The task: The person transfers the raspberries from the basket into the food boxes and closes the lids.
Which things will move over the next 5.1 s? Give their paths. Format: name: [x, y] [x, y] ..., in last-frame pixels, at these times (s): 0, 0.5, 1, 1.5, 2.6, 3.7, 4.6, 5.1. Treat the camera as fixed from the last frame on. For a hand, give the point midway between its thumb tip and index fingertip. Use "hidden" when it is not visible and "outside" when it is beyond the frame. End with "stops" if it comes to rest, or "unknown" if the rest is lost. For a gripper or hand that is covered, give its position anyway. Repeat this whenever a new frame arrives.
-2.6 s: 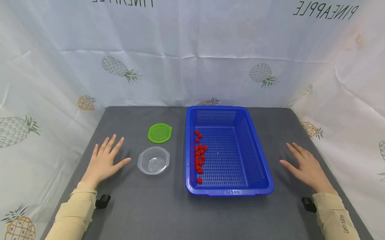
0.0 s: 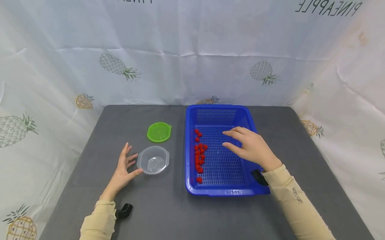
red raspberry: [202, 157] [202, 157] [202, 157] [202, 157] [203, 157] [204, 157] [205, 148] [200, 142]
left hand: [133, 158] [135, 162] [137, 162] [140, 162] [146, 163] stops
right hand: [224, 141] [212, 145] [208, 151] [206, 156] [202, 159] [204, 159] [205, 151] [200, 144]

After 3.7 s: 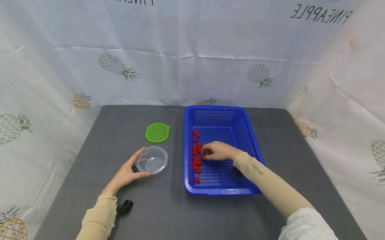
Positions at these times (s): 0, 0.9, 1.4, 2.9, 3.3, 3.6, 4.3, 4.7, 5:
red raspberry: [203, 157] [204, 148] [200, 141] [162, 137] [152, 136] [144, 140] [140, 149] stops
right hand: [203, 158] [204, 151] [199, 144] [162, 139] [151, 139] [143, 142] [138, 150] stops

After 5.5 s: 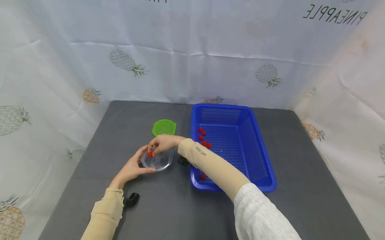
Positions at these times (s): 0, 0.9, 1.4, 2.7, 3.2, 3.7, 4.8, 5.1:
red raspberry: [150, 155] [152, 156] [156, 158] stops
right hand: [149, 155] [150, 157] [152, 157] [150, 143] [157, 134] [171, 126] [204, 134] [206, 136]

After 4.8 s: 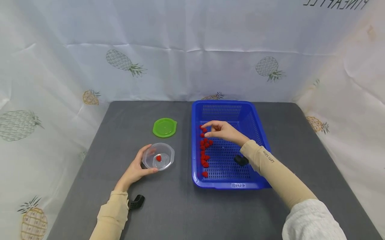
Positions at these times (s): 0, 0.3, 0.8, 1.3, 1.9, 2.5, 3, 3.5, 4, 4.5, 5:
red raspberry: [211, 143] [211, 143] [211, 143] [211, 143] [210, 141] [210, 139] [212, 130] [209, 127] [200, 125] [192, 126] [177, 124]
right hand: [204, 132] [206, 134] [209, 140] [210, 143] [209, 144] [210, 142] [212, 133] [210, 129] [201, 128] [192, 128] [177, 127]

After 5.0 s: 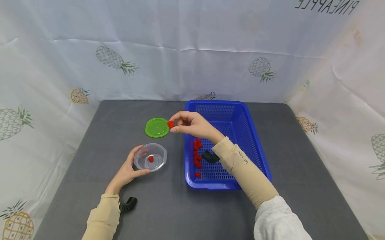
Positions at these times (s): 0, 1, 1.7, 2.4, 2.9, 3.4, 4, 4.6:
red raspberry: [171, 124] [146, 132] [137, 139] [140, 146] [145, 154] [146, 152] [149, 154] [159, 160]
right hand: [170, 127] [144, 135] [136, 141] [139, 150] [143, 156] [145, 155] [148, 157] [148, 156]

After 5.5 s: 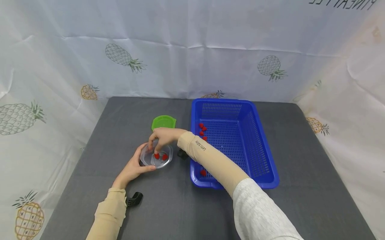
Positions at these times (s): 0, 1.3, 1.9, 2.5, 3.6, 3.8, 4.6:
right hand: [151, 153] [157, 142] [175, 138] [191, 134] [205, 136] [206, 140] [207, 144]

